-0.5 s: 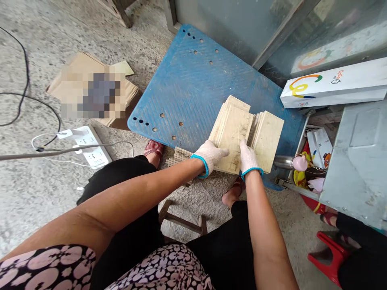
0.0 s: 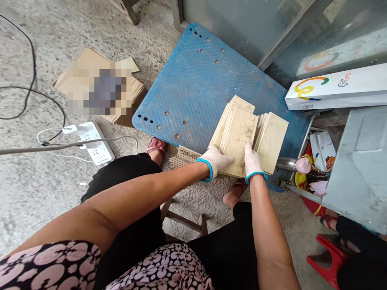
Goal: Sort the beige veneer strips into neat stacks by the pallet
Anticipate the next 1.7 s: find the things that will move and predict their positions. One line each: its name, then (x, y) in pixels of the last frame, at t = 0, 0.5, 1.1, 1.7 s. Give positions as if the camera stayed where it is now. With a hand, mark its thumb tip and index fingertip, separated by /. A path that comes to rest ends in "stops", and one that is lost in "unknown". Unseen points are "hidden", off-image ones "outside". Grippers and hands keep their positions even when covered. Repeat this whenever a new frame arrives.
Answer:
bundle of beige veneer strips: (237, 141) (235, 152) (234, 156) (236, 165)
left hand: (235, 161)/(219, 151) (236, 174)/(226, 167) (234, 177)/(227, 169) (247, 161)/(238, 146)
right hand: (247, 140)/(238, 147) (247, 151)/(235, 153) (250, 139)/(236, 144) (252, 156)/(247, 150)

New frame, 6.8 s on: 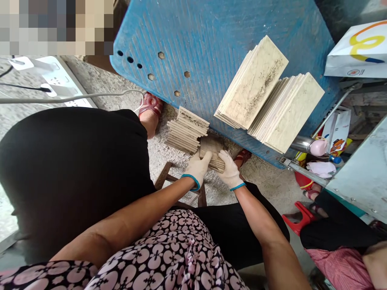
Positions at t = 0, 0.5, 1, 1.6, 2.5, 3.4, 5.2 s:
bundle of beige veneer strips: (213, 155) (217, 156) (218, 156) (223, 152) (225, 142) (229, 144) (229, 143)
left hand: (212, 154)/(209, 153) (213, 153)/(208, 146) (215, 150)/(210, 146) (221, 148)/(210, 139) (222, 158)/(214, 142) (219, 157)/(211, 141) unknown
right hand: (216, 168)/(217, 155) (219, 168)/(222, 155) (218, 167)/(223, 155) (223, 162)/(228, 148) (231, 153)/(240, 140) (235, 158)/(240, 148) (229, 152)/(234, 146)

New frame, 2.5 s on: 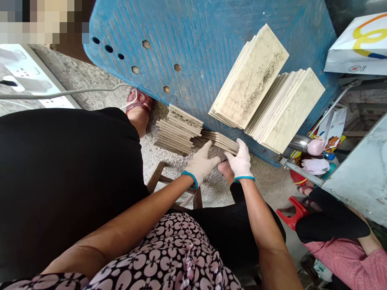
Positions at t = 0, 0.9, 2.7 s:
right hand: (227, 153)/(237, 139) (232, 158)/(236, 147) (226, 152)/(230, 146)

